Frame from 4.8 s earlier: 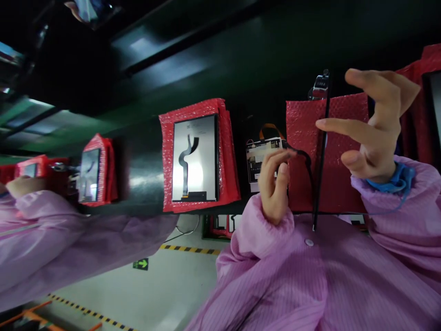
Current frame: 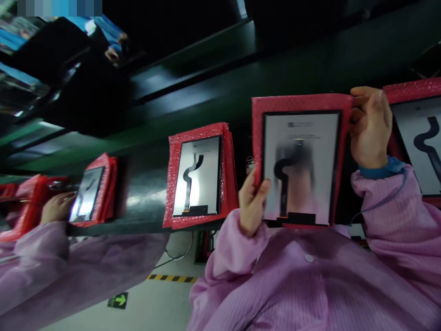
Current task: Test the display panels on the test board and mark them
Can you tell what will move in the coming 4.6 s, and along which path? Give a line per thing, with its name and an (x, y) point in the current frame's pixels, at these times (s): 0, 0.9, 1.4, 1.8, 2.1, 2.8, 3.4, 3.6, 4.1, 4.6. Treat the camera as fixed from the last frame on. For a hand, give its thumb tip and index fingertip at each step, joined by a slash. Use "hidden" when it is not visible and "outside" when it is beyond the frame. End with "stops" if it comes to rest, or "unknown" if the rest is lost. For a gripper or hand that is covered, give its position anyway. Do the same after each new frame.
display panel with black flex cable: (300, 168) (191, 178) stops
red bubble wrap sleeve: (300, 161) (192, 178) stops
display panel with black flex cable: (422, 147) (422, 147) (422, 147) (422, 147) (422, 147) (427, 160) (348, 178) (332, 181) (320, 170) (320, 164)
red bubble wrap sleeve: (419, 143) (419, 143) (419, 143) (419, 143) (419, 143) (430, 156) (348, 172) (332, 175) (322, 169) (323, 166)
left hand: (268, 179)/(263, 172) (154, 203)/(159, 202) (256, 223)/(256, 215) (297, 215)/(305, 211) (297, 215)/(304, 212) (411, 190)/(406, 181) (332, 195)/(322, 182) (317, 196)/(308, 186) (300, 192)/(301, 191) (303, 195)/(292, 182)

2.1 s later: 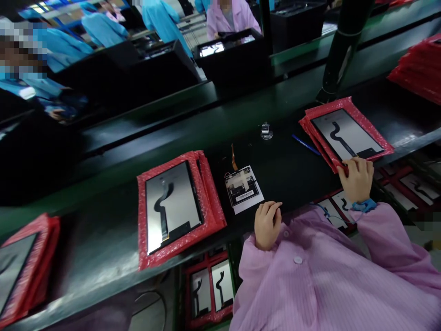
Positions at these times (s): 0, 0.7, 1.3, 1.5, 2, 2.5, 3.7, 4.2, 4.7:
display panel with black flex cable: (346, 135) (347, 144) (305, 163) (296, 170) (284, 168) (284, 166) (275, 162) stops
red bubble wrap sleeve: (347, 134) (347, 143) (304, 165) (295, 171) (287, 169) (288, 167) (276, 161) stops
blue marker pen: (306, 145) (306, 145) (306, 145) (306, 145) (306, 145) hidden (289, 136) (303, 154) (317, 168)
blue pen cap: hidden hidden hidden hidden hidden hidden (270, 160) (276, 167) (268, 170)
left hand: (276, 208)/(281, 204) (339, 162)/(336, 159) (293, 178)/(287, 175) (284, 183)/(279, 182) (271, 185)/(275, 188) (276, 190)/(267, 185) (276, 161)/(276, 159) (281, 168)/(275, 178) (269, 169)/(270, 172)
right hand: (339, 167)/(341, 163) (343, 174)/(344, 174) (336, 144)/(330, 143) (300, 147)/(298, 146) (289, 152)/(286, 151) (291, 153)/(293, 150) (278, 143)/(281, 153) unknown

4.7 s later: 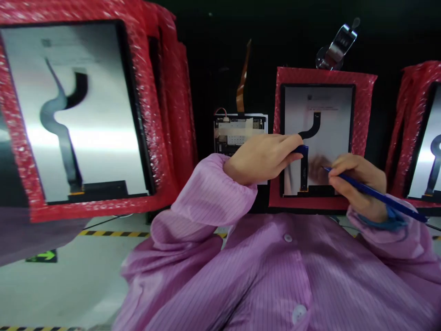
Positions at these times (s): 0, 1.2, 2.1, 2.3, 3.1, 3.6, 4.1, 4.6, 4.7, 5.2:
blue marker pen: (376, 194) hidden outside outside (408, 154) (374, 164) (396, 148) (378, 113) stops
blue pen cap: (299, 150) (294, 157) (300, 153) (296, 157) (314, 166) (311, 168) (324, 155) hidden hidden hidden
orange flex cable: (243, 78) (243, 78) (243, 78) (243, 78) (243, 78) (243, 78) (243, 78) (246, 71) (259, 78) (214, 56)
left hand: (303, 152)/(298, 151) (300, 161)/(297, 159) (289, 154)/(331, 140) (297, 160)/(313, 157) (320, 183)/(313, 167) (314, 175)/(313, 167) (313, 160)/(310, 153) (255, 92)/(240, 94) (257, 88)/(241, 94) (241, 58)/(234, 64)

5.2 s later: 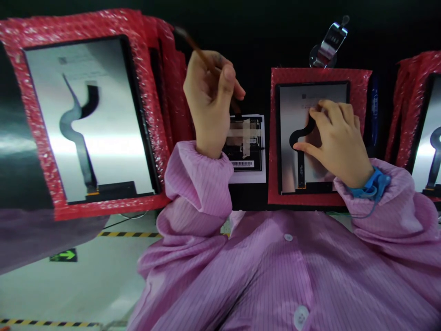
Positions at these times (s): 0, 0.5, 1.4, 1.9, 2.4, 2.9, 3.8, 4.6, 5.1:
orange flex cable: (205, 63) (217, 76) (261, 124) (269, 135) (271, 135) (271, 134) (271, 132) (256, 119) (256, 119)
left hand: (230, 63)/(226, 68) (217, 63)/(232, 66) (268, 123)/(267, 134) (270, 137)/(267, 145) (273, 135)/(265, 145) (275, 136)/(265, 143) (292, 144)/(267, 141) (262, 166)/(263, 147) (278, 178)/(279, 157)
right hand: (292, 144)/(303, 112) (294, 142)/(306, 95) (288, 145)/(294, 154) (283, 139)/(289, 147) (284, 136)/(289, 145) (283, 137)/(287, 145) (287, 138)/(283, 145) (343, 176)/(347, 161) (338, 176)/(341, 159)

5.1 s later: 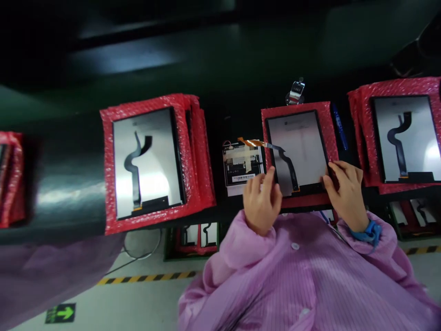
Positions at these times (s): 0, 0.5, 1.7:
display panel with black flex cable: (298, 153) (303, 148) (267, 139)
left hand: (274, 183)/(273, 167) (285, 188)/(283, 183) (228, 150)/(244, 145)
right hand: (324, 177)/(325, 163) (338, 166)/(326, 159) (289, 183)/(296, 142)

